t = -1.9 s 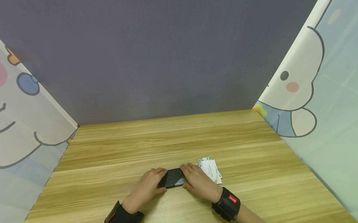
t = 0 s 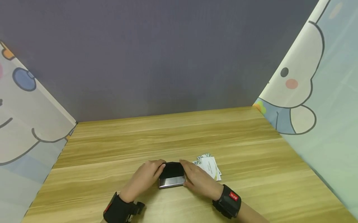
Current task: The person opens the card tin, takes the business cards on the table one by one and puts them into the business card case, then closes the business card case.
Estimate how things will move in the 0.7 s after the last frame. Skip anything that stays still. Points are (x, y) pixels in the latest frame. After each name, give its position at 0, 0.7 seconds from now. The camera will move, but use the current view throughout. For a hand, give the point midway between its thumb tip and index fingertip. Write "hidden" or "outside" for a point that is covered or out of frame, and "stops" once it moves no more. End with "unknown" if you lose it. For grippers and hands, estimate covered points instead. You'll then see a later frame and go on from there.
left hand: (165, 169) (160, 160)

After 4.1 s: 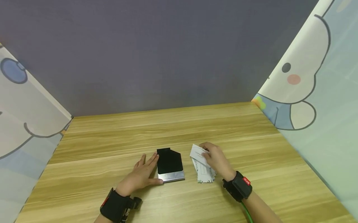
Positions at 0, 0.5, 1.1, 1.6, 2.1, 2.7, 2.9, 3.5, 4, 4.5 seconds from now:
white business card with gold streak: (201, 155) (190, 156) (177, 157) (170, 161) (170, 164) (170, 167) (170, 168) stops
right hand: (201, 152) (192, 153) (179, 155) (171, 157) (170, 161) (170, 165) (171, 166) (172, 169) stops

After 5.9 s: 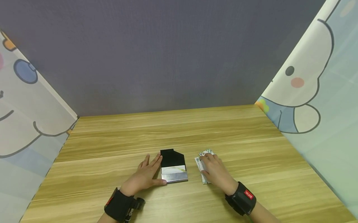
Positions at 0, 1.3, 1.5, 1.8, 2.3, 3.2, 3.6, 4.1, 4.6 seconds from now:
white business card with green leaves: (208, 153) (206, 160) (205, 160) (203, 162) (203, 163) (200, 161) (197, 159) (192, 159) (187, 159)
right hand: (201, 168) (202, 169) (202, 168) (204, 166) (205, 164) (203, 159) (200, 157) (195, 155) (189, 155)

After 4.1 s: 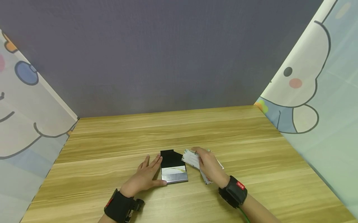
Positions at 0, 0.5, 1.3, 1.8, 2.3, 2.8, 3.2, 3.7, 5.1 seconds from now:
white business card with green leaves: (192, 159) (187, 159) (176, 159) (173, 163) (173, 167) (173, 169) stops
right hand: (195, 155) (189, 155) (178, 156) (173, 160) (173, 164) (173, 167) (173, 170) (174, 173) (182, 166)

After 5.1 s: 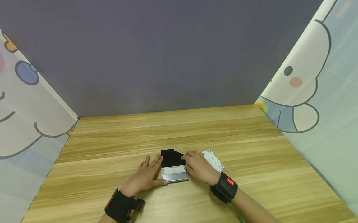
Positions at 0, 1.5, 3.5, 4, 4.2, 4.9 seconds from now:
white business card with floral corners: (213, 161) (210, 161) (209, 159) (207, 157) (206, 157) (196, 156)
right hand: (182, 166) (208, 162) (212, 155) (212, 153) (210, 153) (199, 153)

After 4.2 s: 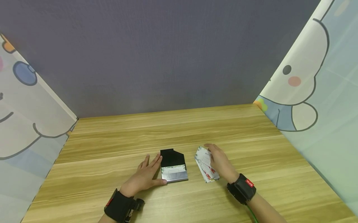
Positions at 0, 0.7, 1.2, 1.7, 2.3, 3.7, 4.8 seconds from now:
white business card with floral corners: (205, 157) (195, 156) (186, 157) (180, 157) (176, 159) (173, 165) (172, 169)
right hand: (209, 153) (199, 152) (188, 153) (182, 153) (176, 154) (171, 162) (172, 170)

